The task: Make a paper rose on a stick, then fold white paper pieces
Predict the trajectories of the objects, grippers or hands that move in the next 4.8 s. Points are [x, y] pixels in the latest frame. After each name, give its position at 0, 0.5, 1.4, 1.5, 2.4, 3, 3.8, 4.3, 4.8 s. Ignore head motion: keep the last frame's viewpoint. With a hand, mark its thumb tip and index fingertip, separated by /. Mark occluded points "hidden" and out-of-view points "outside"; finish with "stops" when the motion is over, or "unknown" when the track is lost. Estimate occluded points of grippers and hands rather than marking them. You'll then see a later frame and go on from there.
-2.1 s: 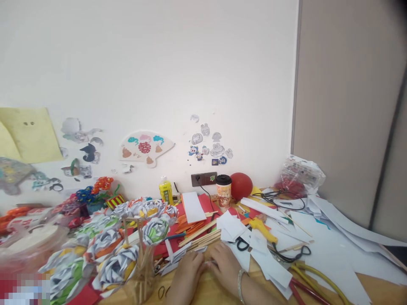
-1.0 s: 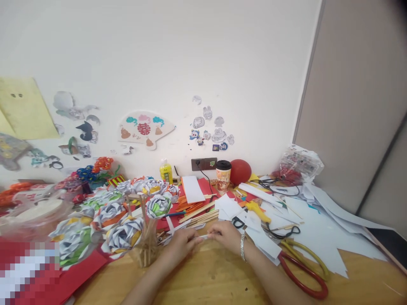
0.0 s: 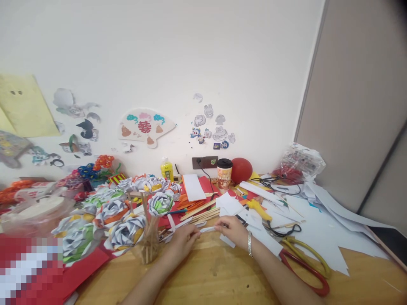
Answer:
narrow folded white paper strip: [207, 230] [206, 235] [211, 232] [210, 230] [208, 234] [205, 240] [208, 235] [207, 234] [208, 232]
left hand: [198, 234]/[198, 240] [201, 236]/[196, 247] [201, 235]/[206, 242] [200, 237]/[204, 235] [201, 235]/[200, 240] [203, 240]/[201, 250] [203, 233]/[199, 246] [205, 237]/[205, 241] [202, 233]/[197, 245]
right hand: [215, 227]/[214, 230] [210, 233]/[210, 235] [218, 228]/[221, 230] [219, 226]/[222, 229] [215, 230]/[218, 233] [209, 240]/[207, 244] [212, 234]/[212, 241] [210, 237]/[204, 234] [218, 227]/[214, 231]

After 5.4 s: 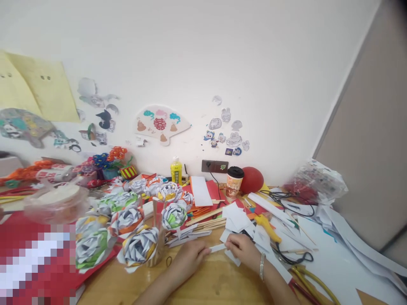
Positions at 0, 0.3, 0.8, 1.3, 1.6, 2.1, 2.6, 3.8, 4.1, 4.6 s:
narrow folded white paper strip: [217, 248] [219, 222] hidden hidden hidden hidden hidden hidden hidden hidden
bunch of folded white paper strips: [187, 236] [187, 236] [187, 236] [206, 246] [214, 248] [197, 238] [211, 259] [197, 241] [196, 238] [201, 242]
left hand: [208, 248]/[205, 260] [212, 255]/[209, 264] [206, 250]/[208, 255] [210, 241]/[215, 237] [217, 252]/[219, 257] [207, 238]/[202, 234] [220, 255]/[217, 259] [203, 240]/[204, 242] [205, 233]/[205, 235] [206, 233]/[210, 230]
right hand: [226, 242]/[231, 252] [225, 224]/[224, 234] [206, 234]/[203, 235] [210, 249]/[204, 252] [211, 236]/[206, 235] [210, 236]/[208, 241] [194, 237]/[192, 238] [191, 227]/[191, 231] [208, 217]/[205, 222] [208, 241]/[206, 244]

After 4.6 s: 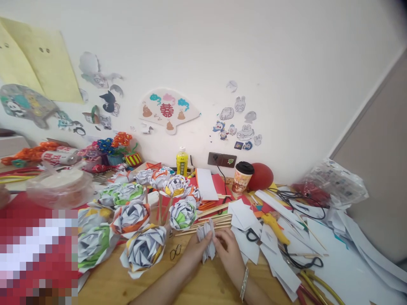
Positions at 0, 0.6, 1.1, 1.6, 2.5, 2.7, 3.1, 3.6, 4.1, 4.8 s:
bunch of folded white paper strips: [207, 239] [203, 238] [198, 235] [204, 232] [203, 235] [200, 229] [195, 220] [191, 224] stops
left hand: [214, 231]/[216, 227] [207, 227]/[209, 229] [201, 221]/[201, 220] [210, 228]/[212, 222] [213, 232]/[212, 226] unknown
right hand: [214, 238]/[212, 240] [212, 218]/[208, 216] [207, 211]/[206, 215] [213, 231]/[212, 235] [210, 239]/[204, 231] [211, 240]/[208, 233] [236, 217]/[236, 229] [227, 242]/[220, 246] [226, 249]/[219, 255] [227, 257]/[223, 267]

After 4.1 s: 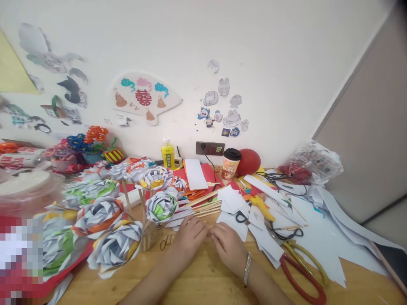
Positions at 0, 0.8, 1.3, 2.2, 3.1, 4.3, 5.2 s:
white rectangular paper piece: hidden hidden [227, 231] [215, 238] [218, 248] stops
left hand: [206, 232]/[208, 236] [207, 235]/[208, 245] [184, 212]/[188, 214] [211, 243]/[206, 246] [211, 250]/[207, 257] [227, 272]/[223, 254] [231, 274]/[222, 252]
right hand: [214, 234]/[208, 240] [215, 241]/[211, 250] [228, 231]/[228, 227] [222, 243]/[218, 248] [223, 255]/[221, 264] [222, 242]/[221, 247] [221, 243]/[224, 245]

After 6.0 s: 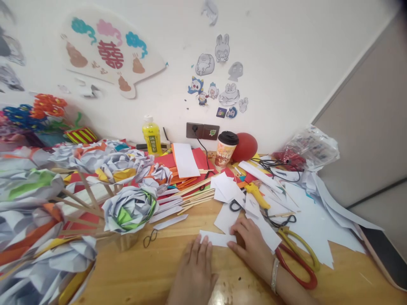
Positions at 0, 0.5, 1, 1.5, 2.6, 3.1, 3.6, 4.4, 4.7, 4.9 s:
white rectangular paper piece: [218, 240] [217, 241] [204, 246] [203, 239] [203, 237] [203, 236] stops
left hand: [217, 266]/[211, 245] [195, 249]/[199, 238] [202, 247]/[204, 248] [200, 248]/[201, 254] [201, 252]/[201, 255] [200, 249]/[201, 253] [205, 248]/[202, 253] stops
right hand: [230, 241]/[230, 237] [239, 244]/[233, 243] [208, 250]/[200, 256] [210, 242]/[204, 246] [209, 253]/[211, 252] [211, 246]/[211, 250] [211, 246]/[211, 251] [214, 246]/[210, 240] [212, 249]/[209, 246] [210, 248]/[210, 250]

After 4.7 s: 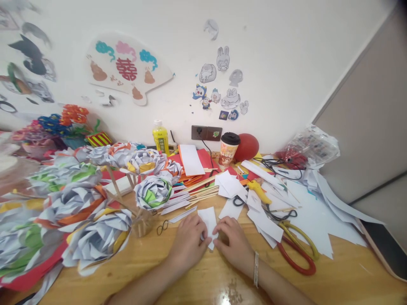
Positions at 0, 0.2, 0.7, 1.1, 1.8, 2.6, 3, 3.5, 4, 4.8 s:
white rectangular paper piece: [209, 225] [208, 224] [208, 224] [207, 223] [207, 224] [207, 234] [206, 234] [206, 231] [206, 229] [206, 228]
left hand: [208, 238]/[206, 239] [209, 238]/[207, 241] [208, 237]/[206, 240] [208, 237]/[204, 235] [204, 237]/[198, 232] [200, 236]/[206, 240] [200, 240]/[212, 229] [204, 247]/[205, 250] [205, 242]/[202, 240] [205, 238]/[203, 237]
right hand: [217, 237]/[215, 235] [215, 237]/[216, 238] [214, 239]/[215, 237] [218, 236]/[215, 232] [215, 243]/[215, 228] [220, 216]/[210, 223] [209, 243]/[207, 244] [214, 240]/[211, 248] [208, 239]/[210, 240] [212, 236]/[211, 237]

